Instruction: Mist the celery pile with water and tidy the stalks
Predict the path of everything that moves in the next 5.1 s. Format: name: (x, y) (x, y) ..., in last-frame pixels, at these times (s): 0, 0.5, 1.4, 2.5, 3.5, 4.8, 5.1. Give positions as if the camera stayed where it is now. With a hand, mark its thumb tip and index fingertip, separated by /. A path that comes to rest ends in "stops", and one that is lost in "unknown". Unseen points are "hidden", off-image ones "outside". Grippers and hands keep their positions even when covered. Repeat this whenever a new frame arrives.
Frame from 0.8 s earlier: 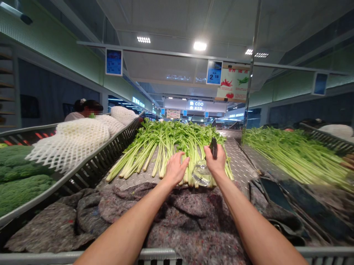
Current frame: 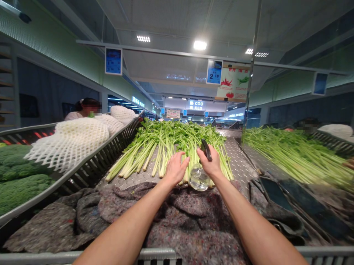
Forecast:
left hand: (188, 157)/(186, 154) (188, 158)/(187, 154) (189, 158)/(188, 155) (190, 160)/(191, 163) (191, 161)/(190, 165) (187, 156)/(184, 151) (187, 154)/(184, 150)

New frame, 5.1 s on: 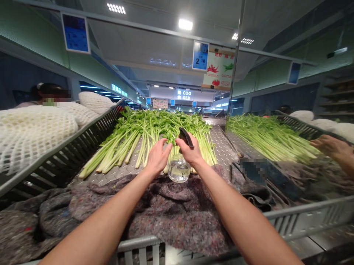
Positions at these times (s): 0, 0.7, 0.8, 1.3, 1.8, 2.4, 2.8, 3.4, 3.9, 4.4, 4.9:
clear spray bottle with black trigger head: (181, 160) (186, 155) (186, 156) (165, 165) (135, 166) (135, 166) (139, 165) (156, 162) (155, 158) (158, 159) (160, 161)
left hand: (171, 143)/(168, 140) (123, 135)/(129, 138) (122, 136)/(128, 138) (162, 167)/(157, 146) (143, 155)/(139, 144) (143, 158)/(141, 145) (149, 158)/(147, 148) (163, 155)/(164, 144) (161, 151)/(159, 140) (163, 152)/(162, 139) (167, 156)/(166, 142)
right hand: (177, 138)/(178, 140) (184, 135)/(186, 136) (185, 136)/(186, 136) (158, 143)/(164, 139) (132, 153)/(142, 135) (186, 143)/(190, 140) (186, 143)/(191, 139) (189, 140)/(193, 137) (187, 143)/(190, 140) stops

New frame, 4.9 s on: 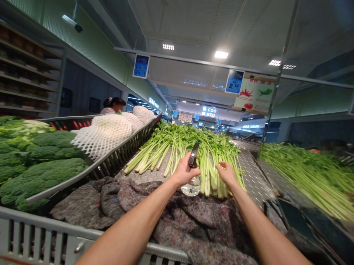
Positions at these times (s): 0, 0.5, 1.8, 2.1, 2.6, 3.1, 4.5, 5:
clear spray bottle with black trigger head: (191, 175) (198, 183) (193, 177) (192, 176) (190, 174) (188, 171) (182, 170) (182, 168)
left hand: (199, 172)/(199, 158) (207, 182)/(210, 165) (203, 175)/(203, 161) (203, 171)/(201, 162) (198, 169)/(197, 157) (197, 165)/(194, 155) (188, 160)/(186, 153) (187, 158)/(185, 152)

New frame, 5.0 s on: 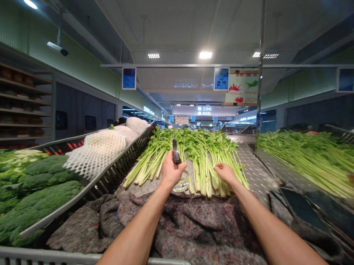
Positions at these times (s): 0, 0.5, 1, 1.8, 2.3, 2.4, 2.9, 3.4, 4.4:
clear spray bottle with black trigger head: (179, 173) (186, 176) (189, 179) (193, 184) (197, 186) (197, 186) (202, 195) (202, 192) (196, 184)
left hand: (183, 163)/(180, 157) (191, 170)/(190, 159) (195, 173)/(195, 162) (201, 178)/(202, 165) (206, 181)/(206, 167) (206, 181)/(206, 166) (214, 192)/(217, 176) (213, 188)/(214, 173) (205, 174)/(191, 152)
right hand: (215, 168)/(216, 167) (214, 168)/(215, 167) (214, 168)/(215, 167) (214, 168)/(215, 167) (214, 168)/(214, 167) (214, 168)/(214, 167) (213, 169)/(214, 168) (213, 168)/(214, 168) (188, 166)/(188, 158)

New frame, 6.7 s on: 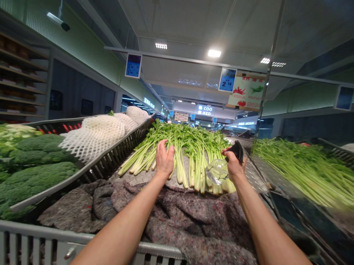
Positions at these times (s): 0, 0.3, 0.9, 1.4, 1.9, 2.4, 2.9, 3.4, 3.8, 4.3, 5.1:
clear spray bottle with black trigger head: (222, 166) (221, 167) (210, 170) (205, 171) (205, 171) (194, 181) (196, 177) (216, 170) (221, 169) (219, 165) (202, 168)
left hand: (171, 146)/(168, 140) (170, 146)/(167, 140) (169, 146)/(166, 140) (168, 145)/(166, 140) (166, 145)/(164, 140) (165, 145)/(163, 140) (168, 146)/(166, 142) (169, 146)/(167, 141) (148, 144)/(147, 139) (152, 148)/(152, 142) unknown
right hand: (226, 151)/(227, 148) (224, 151)/(227, 146) (211, 153)/(211, 148) (206, 153)/(206, 149) (204, 154)/(203, 150) (191, 165)/(187, 158) (195, 159)/(193, 154) (218, 152)/(218, 149) (224, 149)/(224, 148) (222, 146)/(223, 145) (204, 149)/(205, 147)

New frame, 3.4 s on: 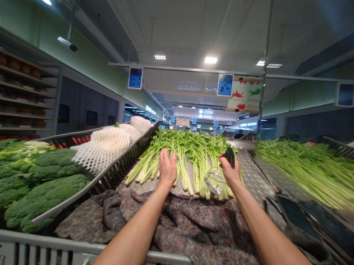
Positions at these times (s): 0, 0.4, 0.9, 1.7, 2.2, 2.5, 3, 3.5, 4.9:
clear spray bottle with black trigger head: (219, 175) (224, 174) (222, 171) (206, 174) (191, 170) (181, 174) (172, 182) (184, 173) (207, 177)
left hand: (173, 153)/(170, 148) (152, 153)/(151, 148) (156, 156)/(156, 150) unknown
right hand: (220, 157)/(220, 154) (225, 154)/(226, 153) (224, 152)/(225, 150) (207, 155)/(207, 153) (191, 152)/(191, 151) (182, 157)/(183, 154) (172, 164)/(171, 160) (186, 155)/(185, 153) (207, 158)/(206, 155)

